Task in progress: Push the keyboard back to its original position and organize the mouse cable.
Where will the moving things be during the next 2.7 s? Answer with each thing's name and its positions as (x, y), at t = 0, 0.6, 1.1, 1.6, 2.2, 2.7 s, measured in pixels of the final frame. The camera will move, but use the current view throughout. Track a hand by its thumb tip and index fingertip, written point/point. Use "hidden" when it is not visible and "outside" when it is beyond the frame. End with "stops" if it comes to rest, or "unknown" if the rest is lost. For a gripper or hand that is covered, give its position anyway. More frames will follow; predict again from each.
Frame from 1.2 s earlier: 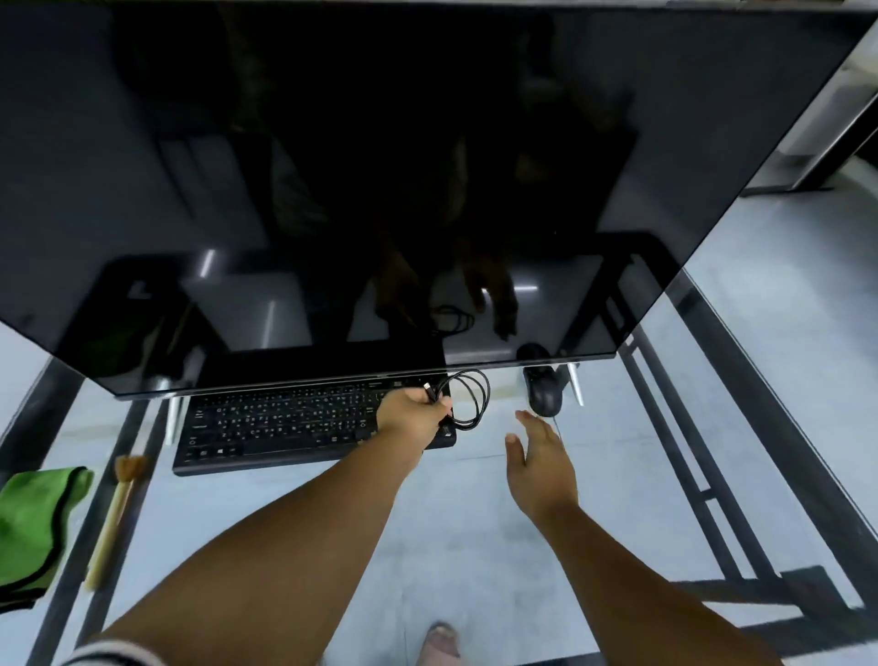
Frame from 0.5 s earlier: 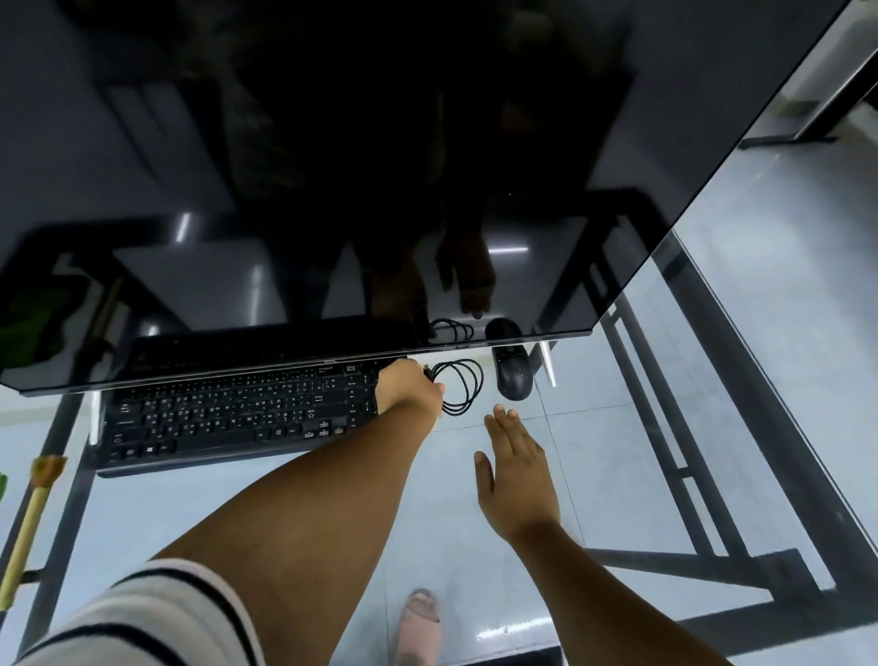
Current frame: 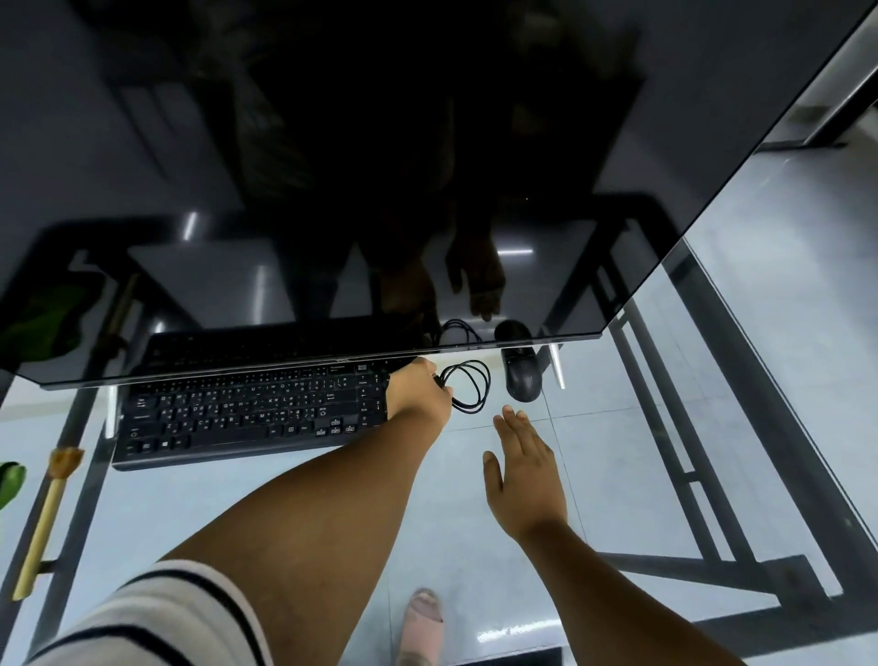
folded green cloth with black trim: (10, 483) (10, 483) outside (60, 523) outside outside
small wooden brush: (47, 520) (47, 520) (47, 520) (39, 525) outside outside
left hand: (448, 387)/(434, 369) (318, 417)/(319, 399) outside outside outside unknown
right hand: (492, 453)/(498, 421) (414, 451)/(419, 415) (112, 492)/(120, 499) (25, 533)/(47, 530) outside outside

